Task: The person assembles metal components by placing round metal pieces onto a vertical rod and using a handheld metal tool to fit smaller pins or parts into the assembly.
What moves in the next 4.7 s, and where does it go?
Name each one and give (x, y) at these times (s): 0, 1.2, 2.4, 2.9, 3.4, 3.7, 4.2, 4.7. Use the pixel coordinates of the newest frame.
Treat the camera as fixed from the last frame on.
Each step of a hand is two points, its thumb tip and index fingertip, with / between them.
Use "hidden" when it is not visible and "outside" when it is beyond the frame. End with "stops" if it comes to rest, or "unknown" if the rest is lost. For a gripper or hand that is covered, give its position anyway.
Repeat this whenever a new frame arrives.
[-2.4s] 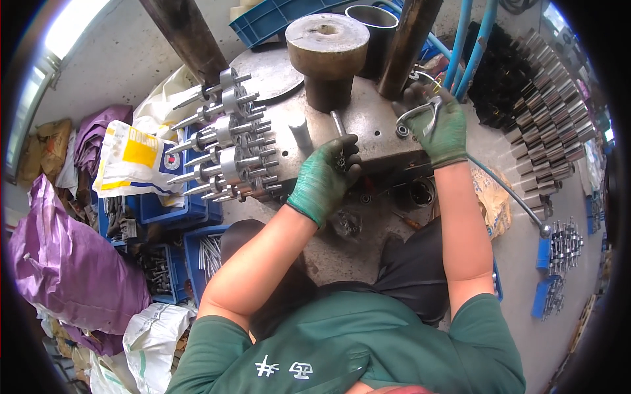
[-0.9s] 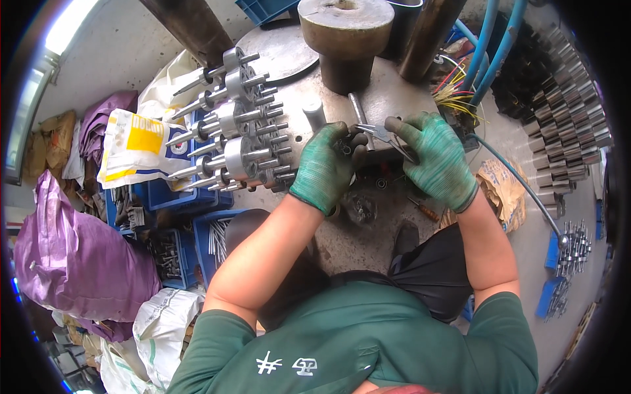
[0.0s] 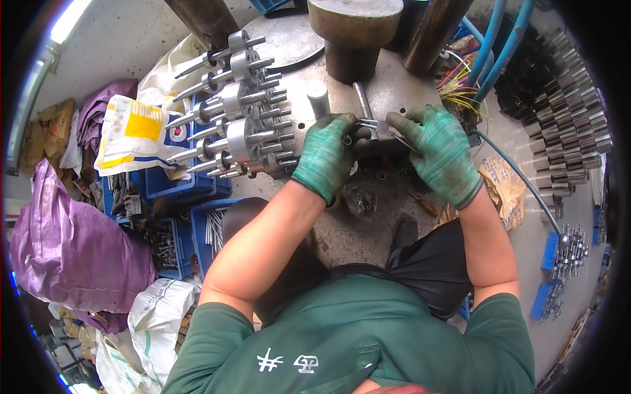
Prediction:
metal circlip pliers: (386, 130) (325, 172) (316, 174) (400, 148) (388, 152) (387, 151) (322, 165) (318, 161)
bunch of small metal snap rings: (348, 140) hidden hidden (335, 146) (347, 156) (346, 158) (379, 170) (375, 165)
left hand: (349, 114)/(352, 117) (382, 139)/(387, 142) (368, 135)/(376, 132) (333, 120)/(336, 119) (349, 132)/(349, 130) (349, 132)/(352, 130) (378, 154)/(386, 141) (373, 144)/(383, 141)
right hand: (417, 145)/(393, 115) (340, 193)/(332, 172) (325, 196)/(318, 185) (395, 179)/(397, 128) (415, 168)/(393, 137) (414, 167)/(393, 135) (387, 173)/(398, 160) (350, 174)/(342, 160)

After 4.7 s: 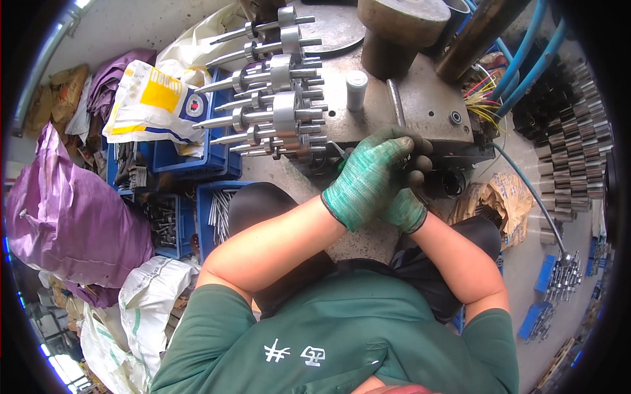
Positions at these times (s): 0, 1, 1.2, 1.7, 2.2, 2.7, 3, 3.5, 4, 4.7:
metal circlip pliers: (340, 152) (333, 149) (332, 147) (393, 170) (399, 152) (432, 138) (448, 132) (440, 135) (437, 122) (408, 137)
bunch of small metal snap rings: (405, 162) hidden hidden (376, 132) (387, 154) (392, 163) (393, 164) hidden hidden (372, 141)
left hand: (407, 141)/(416, 139) (391, 124)/(397, 122) (389, 123)/(396, 122) (360, 102)/(388, 106) (373, 125)/(400, 125) (390, 137)/(405, 135) (399, 141)/(410, 138) (406, 150)/(410, 144) (387, 130)/(389, 127) (372, 116)/(377, 114)
right hand: (371, 169)/(364, 154) (348, 184)/(338, 167) (357, 174)/(341, 160) (376, 178)/(372, 161) (406, 165)/(412, 146) (416, 154)/(420, 141) (422, 153)/(425, 135) (414, 145)/(424, 134) (420, 156)/(433, 108) (428, 169)/(419, 128)

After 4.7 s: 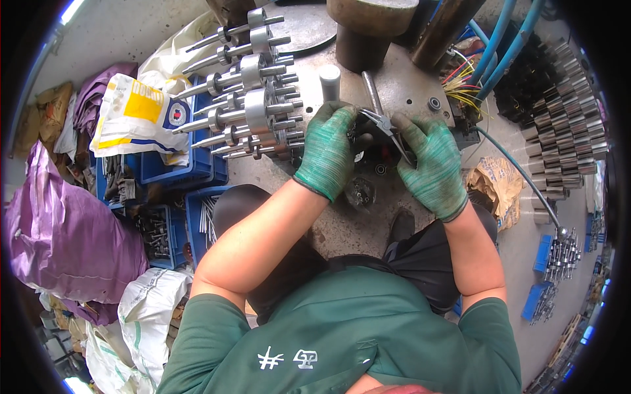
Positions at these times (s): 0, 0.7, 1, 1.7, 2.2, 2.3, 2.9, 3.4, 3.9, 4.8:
metal circlip pliers: (386, 126) (388, 127) (388, 121) (333, 147) (328, 146) (329, 146) (405, 140) (383, 172) (418, 137) (403, 154)
bunch of small metal snap rings: (351, 133) (352, 134) (358, 160) hidden hidden hidden (381, 184) (380, 179) (379, 176) hidden
left hand: (350, 109)/(354, 106) (352, 110)/(355, 108) (361, 146)/(361, 130) (384, 172)/(392, 171) (388, 172)/(395, 169) (387, 172)/(394, 170) (383, 167)/(389, 160) (371, 147)/(390, 147) (380, 154)/(391, 152) (389, 170)/(393, 165)
right hand: (410, 156)/(396, 115) (411, 153)/(397, 117) (402, 157)/(393, 118) (343, 176)/(326, 141) (335, 173)/(323, 139) (333, 174)/(324, 139) (385, 170)/(382, 146) (394, 181)/(387, 160) (400, 155)/(402, 138) (400, 173)/(399, 157)

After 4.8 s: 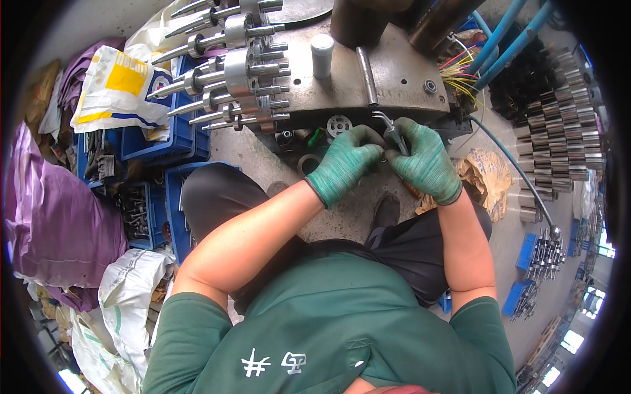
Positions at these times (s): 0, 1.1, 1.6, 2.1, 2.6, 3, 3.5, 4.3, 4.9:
metal circlip pliers: (394, 134) (400, 122) (409, 120) (406, 113) (376, 123) (375, 123) (373, 121) (322, 106) (321, 103)
left hand: (379, 150)/(383, 145) (377, 141)/(377, 135) (370, 130)/(379, 130) (377, 136)/(376, 128) (339, 107)/(341, 106) (340, 106)/(342, 106) (338, 108)/(338, 107) (353, 131)/(373, 124) (350, 127)/(370, 114)
right hand: (390, 153)/(390, 137) (389, 144)/(391, 129) (386, 140)/(388, 127) (385, 131)/(388, 116) (399, 148)/(386, 108) (397, 147)/(384, 109) (398, 143)/(384, 108) (326, 137)/(318, 94) (325, 131)/(313, 87)

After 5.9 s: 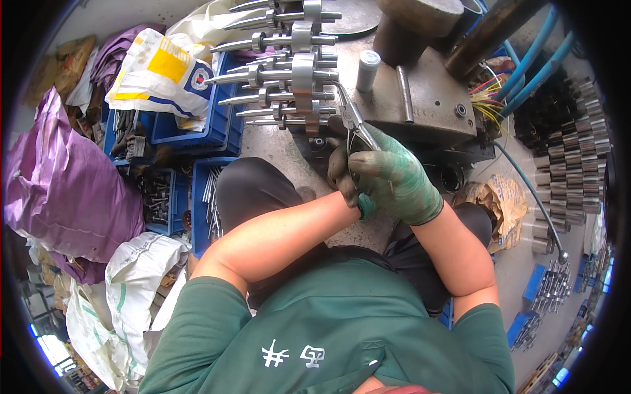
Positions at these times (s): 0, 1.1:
metal circlip pliers: (353, 120) (433, 131)
right hand: (355, 161)/(332, 130) (418, 157)/(420, 141)

